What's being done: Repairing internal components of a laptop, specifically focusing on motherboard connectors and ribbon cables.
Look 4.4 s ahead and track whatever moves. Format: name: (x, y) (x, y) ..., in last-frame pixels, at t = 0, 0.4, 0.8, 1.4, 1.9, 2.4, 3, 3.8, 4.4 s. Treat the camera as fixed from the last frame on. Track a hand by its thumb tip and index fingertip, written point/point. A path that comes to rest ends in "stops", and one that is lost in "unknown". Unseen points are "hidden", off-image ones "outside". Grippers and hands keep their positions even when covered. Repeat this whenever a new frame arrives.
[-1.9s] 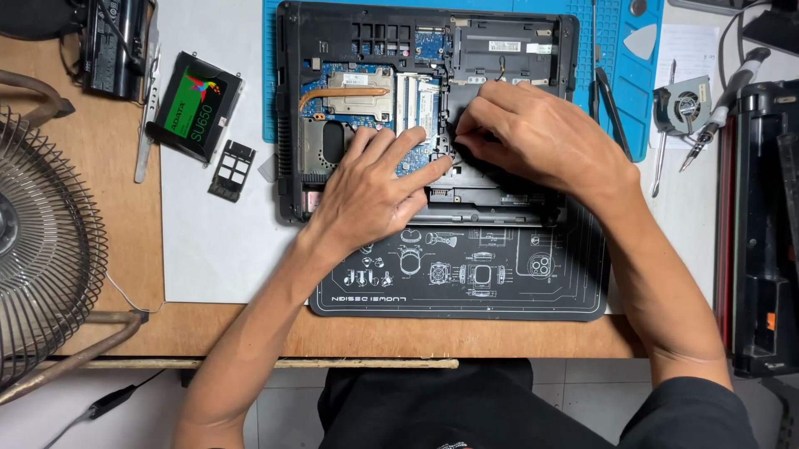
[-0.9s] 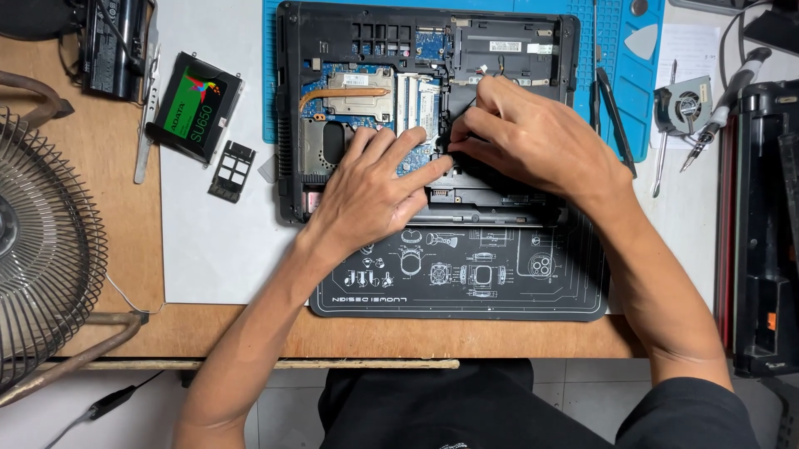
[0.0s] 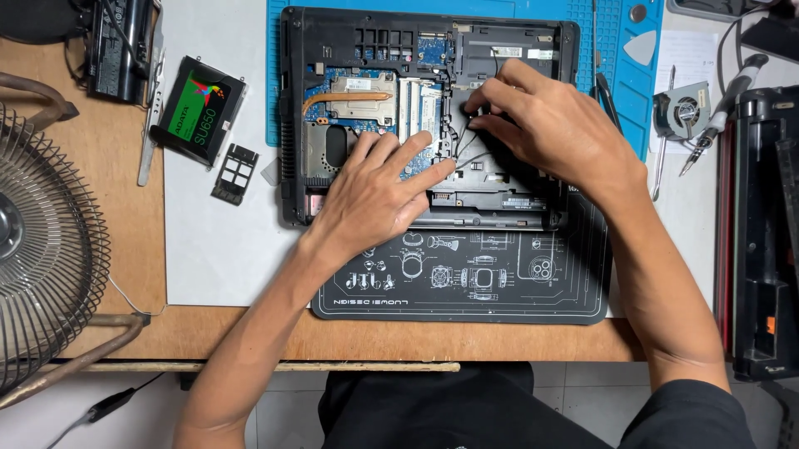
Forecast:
thin black laptop cable: (466, 130) (458, 135) (454, 135) (456, 137) (452, 131) (447, 125) (461, 139) (456, 134) (457, 129)
left hand: (423, 187)/(449, 163) (423, 187)/(449, 162) (422, 186)/(450, 162) (421, 186)/(450, 162) (423, 187)/(450, 162) (424, 182)/(453, 143) (427, 194)/(456, 144) (423, 187)/(453, 157) (424, 184)/(445, 152)
right hand: (478, 125)/(474, 101) (462, 129)/(474, 113) (463, 125)/(473, 120) (465, 128)/(477, 126) (459, 123)/(454, 120) (447, 116)/(451, 110) (475, 141)/(466, 128) (464, 158)/(469, 141) (461, 127)/(469, 124)

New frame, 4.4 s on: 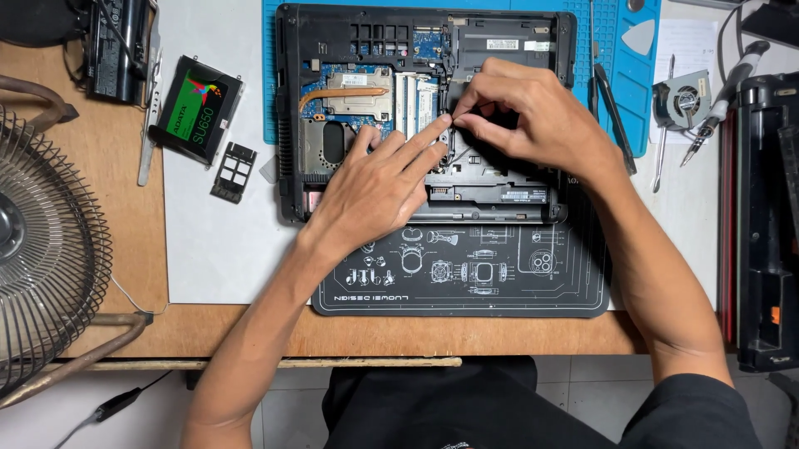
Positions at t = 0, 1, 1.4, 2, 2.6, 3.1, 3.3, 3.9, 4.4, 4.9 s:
thin black laptop cable: (453, 122) (445, 113) (452, 117) (467, 150) (459, 150) (458, 148) (454, 147) stops
left hand: (422, 178)/(442, 146) (422, 181)/(451, 129) (428, 181)/(450, 123) (430, 177)/(445, 130) (422, 183)/(446, 168) (418, 178)/(445, 167) (418, 176)/(449, 159) stops
right hand: (457, 120)/(465, 117) (445, 104)/(453, 97) (457, 102)/(456, 55) (483, 157)/(472, 137) (468, 158)/(468, 134) (465, 154)/(470, 145) (457, 157)/(470, 147) (457, 140)/(473, 132) (460, 133)/(464, 130) (457, 153)/(462, 135)

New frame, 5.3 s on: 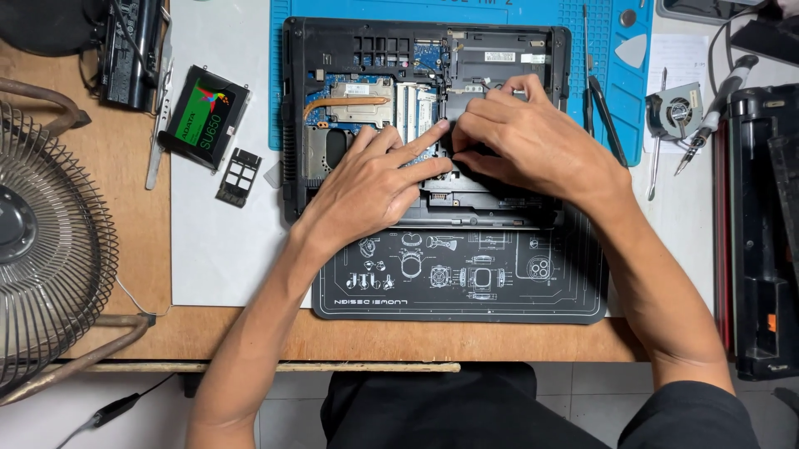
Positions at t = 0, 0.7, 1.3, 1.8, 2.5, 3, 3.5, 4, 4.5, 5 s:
thin black laptop cable: (452, 155) (450, 144) (455, 134) (457, 121) (470, 124) (473, 150) (477, 135) (467, 141) (461, 146) (449, 140)
left hand: (410, 181)/(450, 164) (410, 178)/(449, 165) (413, 181)/(454, 157) (413, 182)/(454, 154) (415, 182)/(455, 155) (416, 184)/(456, 157) (415, 185)/(456, 157) (417, 182)/(457, 154) (415, 180)/(444, 134) (407, 176)/(456, 146)
right hand: (455, 154)/(472, 149) (457, 139)/(462, 135) (463, 128)/(475, 119) (458, 128)/(473, 86) (476, 112)/(475, 108) (478, 90)/(465, 102) (499, 77)/(513, 26) (479, 147)/(469, 132) (466, 153)/(464, 141) (454, 145)/(461, 137)

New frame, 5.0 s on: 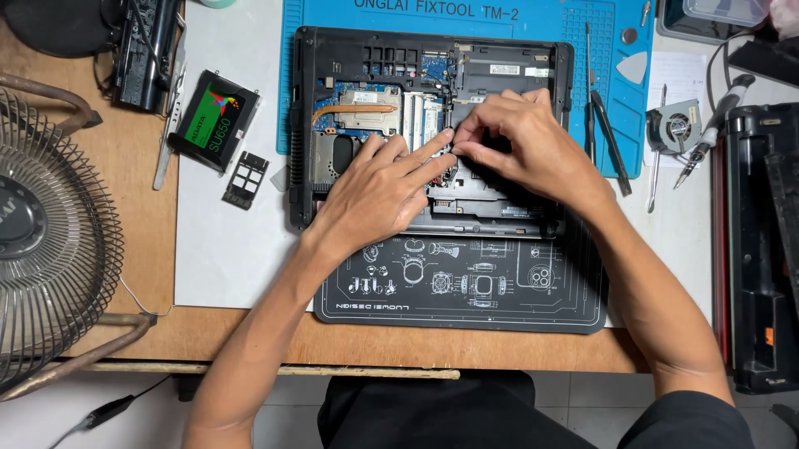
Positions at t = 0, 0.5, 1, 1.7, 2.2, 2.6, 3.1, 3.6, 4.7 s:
thin black laptop cable: (454, 148) (472, 146) (472, 141) (466, 121) (476, 141) (467, 142) (459, 143) (458, 137) (454, 142)
left hand: (412, 183)/(461, 155) (424, 191)/(454, 156) stops
right hand: (459, 153)/(466, 146) (485, 159)/(484, 144) (494, 127)/(492, 130) (478, 117)/(487, 121) (491, 140)/(492, 128) (474, 151)/(474, 137) (465, 145)/(470, 139) (463, 142)/(467, 135) (456, 129)/(470, 131)

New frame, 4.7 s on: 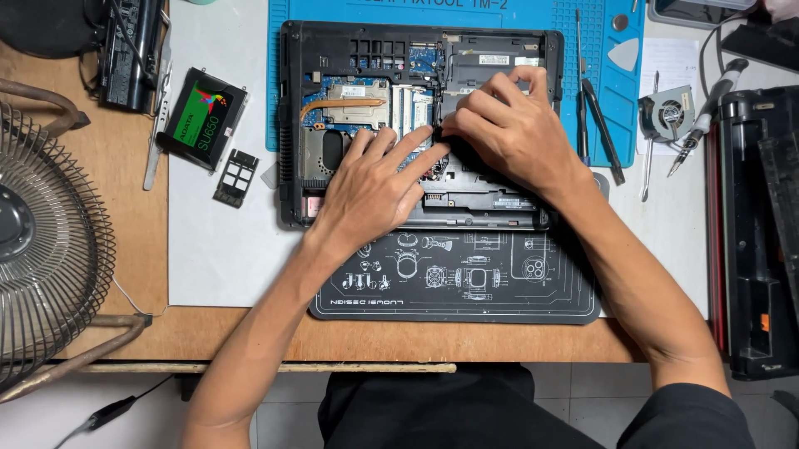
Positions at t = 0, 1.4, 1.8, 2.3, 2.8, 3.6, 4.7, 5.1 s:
thin black laptop cable: (443, 133) (442, 119) (443, 120) (441, 119) (440, 117) (440, 116) (443, 116) (437, 114)
left hand: (417, 180)/(443, 145) (420, 174)/(442, 143) (414, 164)/(438, 156) (427, 120)/(413, 139) (413, 115)/(402, 134) (422, 107)/(435, 112) (415, 121)/(439, 118) (400, 119)/(431, 128)
right hand: (445, 120)/(459, 122) (453, 124)/(454, 115) (451, 121)/(454, 114) (451, 122)/(453, 114) (454, 126)/(454, 115) (470, 95)/(445, 69) (441, 110)/(448, 82) (443, 112)/(438, 96)

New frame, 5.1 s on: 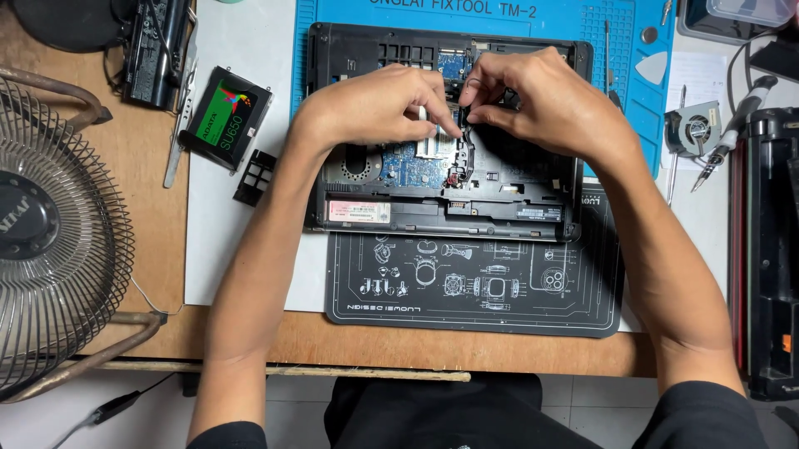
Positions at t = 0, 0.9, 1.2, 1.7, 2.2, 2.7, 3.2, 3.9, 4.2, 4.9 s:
thin black laptop cable: (466, 123) (469, 121) (471, 122) (471, 125) (465, 121) (463, 119) (467, 114) (476, 113) (479, 106) (484, 104)
left hand: (428, 127)/(458, 137) (413, 136)/(465, 138) (415, 139)/(466, 139) (409, 130)/(467, 141) (423, 126)/(437, 143) (450, 127)/(446, 137) (472, 95)/(474, 66) (475, 102)/(483, 74) (474, 100)/(478, 87) (474, 107)/(479, 110)
right hand: (472, 121)/(469, 105) (477, 121)/(485, 114) (477, 120)/(495, 112) (480, 129)/(492, 120) (458, 127)/(482, 113) (468, 118)/(474, 107) (469, 113)/(483, 98) (484, 119)/(495, 83) (497, 94)/(492, 87) (505, 76)/(493, 74)

